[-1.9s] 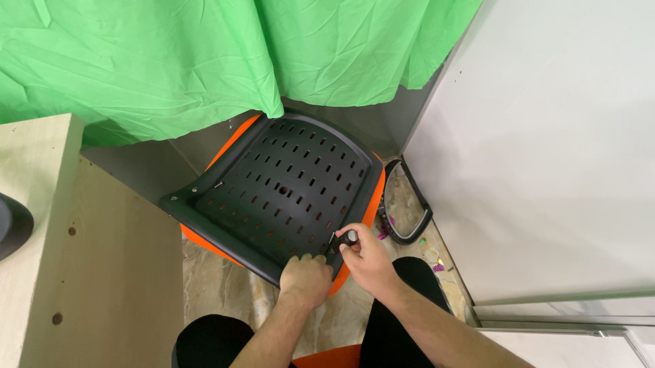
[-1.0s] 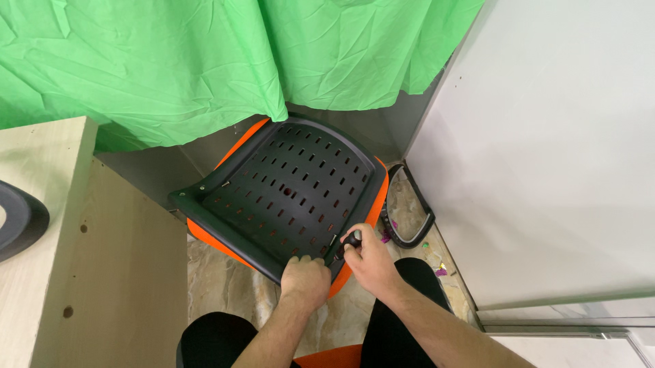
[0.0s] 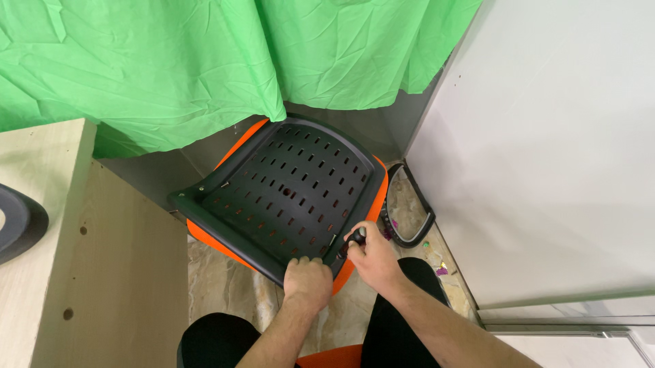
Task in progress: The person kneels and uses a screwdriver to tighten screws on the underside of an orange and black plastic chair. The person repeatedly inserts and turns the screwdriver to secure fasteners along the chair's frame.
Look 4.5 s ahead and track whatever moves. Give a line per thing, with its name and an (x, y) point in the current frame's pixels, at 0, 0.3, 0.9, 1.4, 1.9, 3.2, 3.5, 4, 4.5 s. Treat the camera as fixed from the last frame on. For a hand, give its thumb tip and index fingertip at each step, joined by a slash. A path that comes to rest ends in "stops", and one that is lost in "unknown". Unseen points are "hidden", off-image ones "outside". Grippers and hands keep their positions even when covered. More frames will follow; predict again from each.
dark-handled screwdriver with silver cap: (353, 239) (354, 240) (345, 243) (338, 244) (327, 251) stops
left hand: (319, 285)/(318, 280) (321, 278)/(320, 274) (328, 268)/(324, 266) (337, 261)/(338, 248) (331, 260)/(326, 251) (321, 254)/(324, 237) (322, 256)/(325, 238) stops
right hand: (351, 242)/(351, 234) (352, 245)/(352, 237) (343, 251)/(343, 240) (338, 250)/(334, 228) (330, 249)/(319, 233) (327, 244)/(316, 230) (326, 244)/(316, 231) stops

